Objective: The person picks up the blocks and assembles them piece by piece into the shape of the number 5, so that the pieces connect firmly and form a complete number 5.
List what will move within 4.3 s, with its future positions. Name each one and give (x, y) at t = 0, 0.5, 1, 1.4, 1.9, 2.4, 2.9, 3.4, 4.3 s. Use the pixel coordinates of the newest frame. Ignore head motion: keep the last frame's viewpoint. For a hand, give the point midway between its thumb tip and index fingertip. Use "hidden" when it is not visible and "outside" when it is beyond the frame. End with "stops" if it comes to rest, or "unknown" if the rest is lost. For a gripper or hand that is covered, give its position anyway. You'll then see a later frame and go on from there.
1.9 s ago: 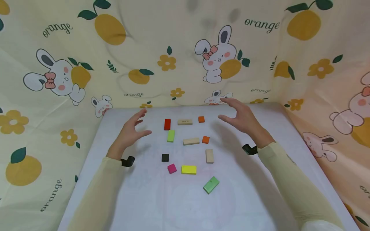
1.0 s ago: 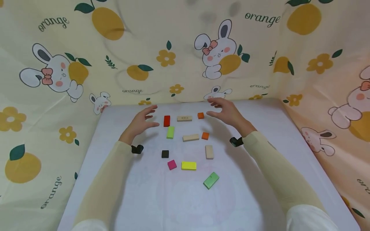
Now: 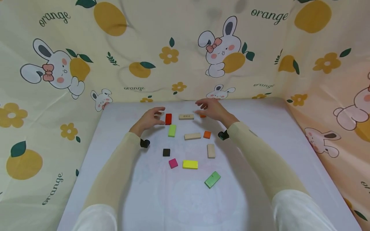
red rectangular block: (168, 119) (168, 119) (169, 118) (170, 117) (177, 115) (177, 115) (177, 115) hidden hidden
left hand: (169, 116) (172, 117) (173, 118) (175, 117) (182, 115) (182, 115) (183, 111) (188, 119) (188, 118)
right hand: (199, 108) (196, 113) (194, 116) (195, 115) (195, 112) (195, 112) (205, 103) (206, 113) (200, 112)

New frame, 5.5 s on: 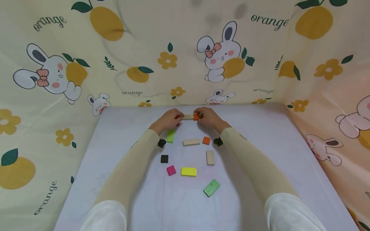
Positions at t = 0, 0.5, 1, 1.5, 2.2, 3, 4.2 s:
lime green rectangular block: (171, 136) (171, 136) (171, 136) (171, 136) (176, 130) stops
left hand: (187, 118) (176, 116) (177, 137) (176, 136) (181, 130) (182, 131) (179, 136)
right hand: (200, 117) (200, 112) (186, 117) stops

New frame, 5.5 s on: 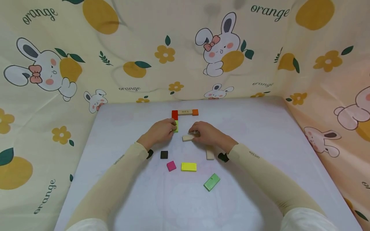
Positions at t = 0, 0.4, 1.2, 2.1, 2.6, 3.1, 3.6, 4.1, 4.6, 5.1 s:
long plain wooden block: (190, 137) (189, 135) (186, 129) stops
small orange square block: (206, 136) (206, 136) (206, 136) (206, 136) (206, 136) (206, 136) (206, 136) (206, 135) (204, 130) (200, 129)
left hand: (179, 132) (179, 132) (179, 132) (179, 131) (182, 127) (187, 138) stops
right hand: (194, 137) (193, 135) (191, 128) (189, 129) (191, 130) (191, 129) (206, 125) (209, 134) (207, 130) (201, 130)

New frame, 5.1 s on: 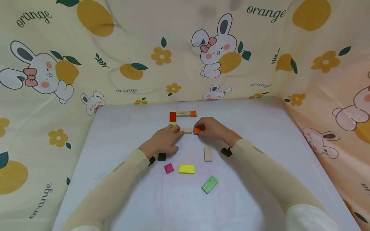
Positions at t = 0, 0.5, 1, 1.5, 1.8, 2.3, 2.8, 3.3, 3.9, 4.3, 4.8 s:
short wide wooden block: (208, 154) (208, 154) (208, 154) (208, 154) (208, 154) (208, 154) (208, 154) (208, 154) (206, 150) (203, 142) (197, 139)
right hand: (199, 131) (198, 131) (198, 131) (198, 131) (198, 131) (210, 131) (213, 150) (210, 153) (209, 150) (205, 142) (201, 139)

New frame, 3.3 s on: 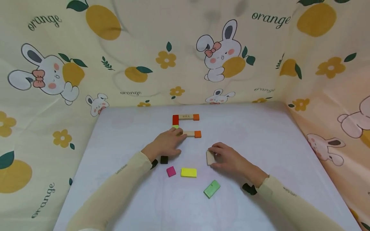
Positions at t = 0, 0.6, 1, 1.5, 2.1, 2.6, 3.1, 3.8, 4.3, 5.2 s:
short wide wooden block: (210, 158) (208, 153) (205, 145) (200, 142) stops
right hand: (213, 157) (211, 153) (208, 145) (203, 142) (202, 144) (202, 144) (202, 144) (201, 138) stops

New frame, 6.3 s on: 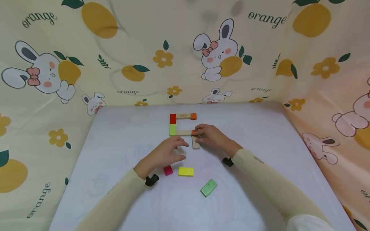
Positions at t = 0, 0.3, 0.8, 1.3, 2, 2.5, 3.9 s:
yellow rectangular block: (186, 171) (186, 171) (186, 171) (186, 171) (191, 162) (193, 155) (194, 152)
left hand: (190, 152) (191, 164) (193, 170) (193, 171) (197, 162) (199, 154) (198, 153)

